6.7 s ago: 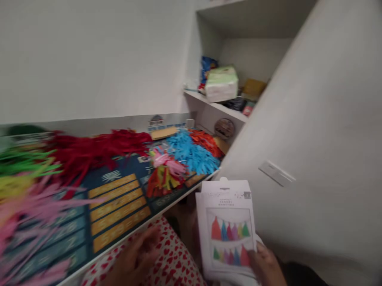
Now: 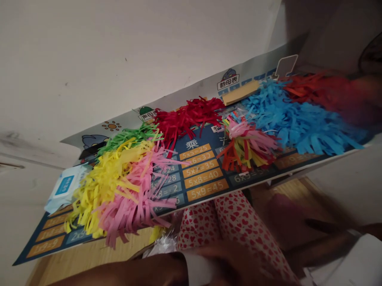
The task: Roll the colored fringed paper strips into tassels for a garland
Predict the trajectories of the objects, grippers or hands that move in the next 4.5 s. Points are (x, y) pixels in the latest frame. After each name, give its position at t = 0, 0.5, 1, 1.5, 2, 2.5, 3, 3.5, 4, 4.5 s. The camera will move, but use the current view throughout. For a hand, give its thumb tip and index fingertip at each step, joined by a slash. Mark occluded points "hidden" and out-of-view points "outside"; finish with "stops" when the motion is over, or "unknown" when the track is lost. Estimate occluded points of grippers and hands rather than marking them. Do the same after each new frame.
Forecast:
white tassel garland packaging box: (200, 269) (194, 267) (193, 269) (168, 263) (176, 251) (179, 243) (182, 245) (187, 242) (188, 240) (188, 238)
right hand: outside/(199, 256) outside outside/(206, 283) (186, 269)/(186, 259) (188, 269)/(187, 265) (194, 266)/(189, 263) (195, 265)/(197, 251) (205, 269)/(201, 239) (206, 261)/(201, 246) (210, 260)/(205, 253)

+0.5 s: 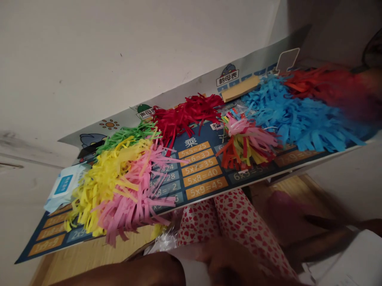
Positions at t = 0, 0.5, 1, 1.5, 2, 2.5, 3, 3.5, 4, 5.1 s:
white tassel garland packaging box: (192, 266) (191, 269) (165, 263) (175, 250) (177, 243) (180, 244) (185, 241) (186, 239) (186, 237) (183, 237)
right hand: outside outside/(205, 282) (185, 268)/(185, 258) (186, 268)/(186, 264) (192, 266)/(188, 262) (194, 263)/(196, 250) (204, 267)/(200, 237) (205, 259)/(200, 244) (209, 258)/(204, 251) (207, 257)/(199, 251)

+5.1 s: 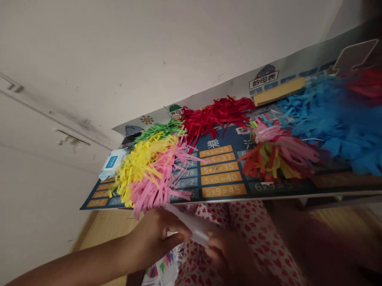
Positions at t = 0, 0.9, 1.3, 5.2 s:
white tassel garland packaging box: (194, 226) (194, 227) (195, 227) (195, 252)
left hand: (188, 235)/(190, 245) (189, 241)/(192, 246) (188, 239)/(191, 238) (176, 271)/(184, 274)

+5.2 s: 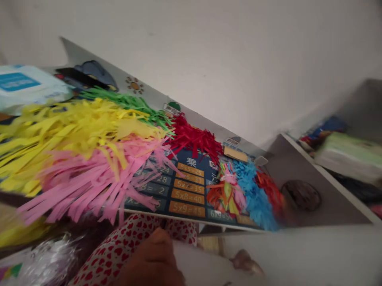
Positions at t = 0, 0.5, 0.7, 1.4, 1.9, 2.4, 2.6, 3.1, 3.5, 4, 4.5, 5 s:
white tassel garland packaging box: (206, 269) outside outside (180, 199) (181, 192) (185, 188) (185, 188) (183, 188) (184, 190) (180, 189) (224, 269) (192, 253)

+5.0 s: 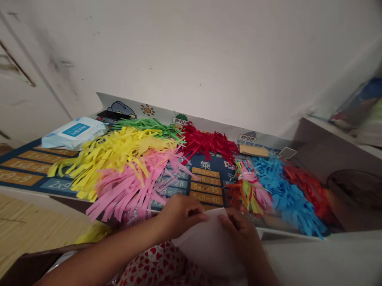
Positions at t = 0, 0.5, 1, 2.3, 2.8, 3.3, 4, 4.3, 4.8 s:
white tassel garland packaging box: (210, 246) (219, 214) (209, 208) hidden hidden hidden (186, 234) (179, 242) (191, 237)
tan cardboard sheet: (254, 150) (254, 150) (254, 150) (254, 150) (249, 130) (224, 198) (187, 202) (190, 209) (183, 206)
left hand: (207, 216)/(204, 218) (202, 201)/(203, 214) (192, 186)/(198, 196) unknown
right hand: (221, 214)/(217, 218) (239, 199)/(236, 200) (232, 198)/(227, 202) (240, 171)/(236, 170) (261, 127)/(260, 131) (251, 168)/(246, 168) (221, 203)/(210, 200) (211, 200)/(206, 201) (191, 201)/(194, 205)

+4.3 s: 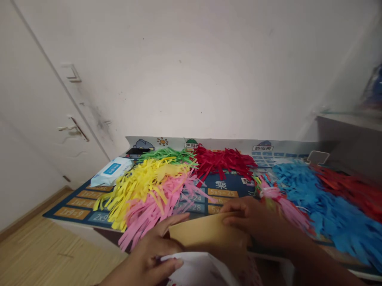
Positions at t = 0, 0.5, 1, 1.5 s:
white tassel garland packaging box: (197, 272) (208, 266) (203, 264) (212, 267)
tan cardboard sheet: (210, 237) (202, 232) (199, 231) (208, 227)
left hand: (184, 263)/(186, 265) (192, 253)/(181, 271) (194, 252)/(174, 267) (204, 248)/(189, 264)
right hand: (224, 223)/(220, 225) (204, 225)/(208, 230) (213, 222)/(209, 229) (217, 239)/(218, 205)

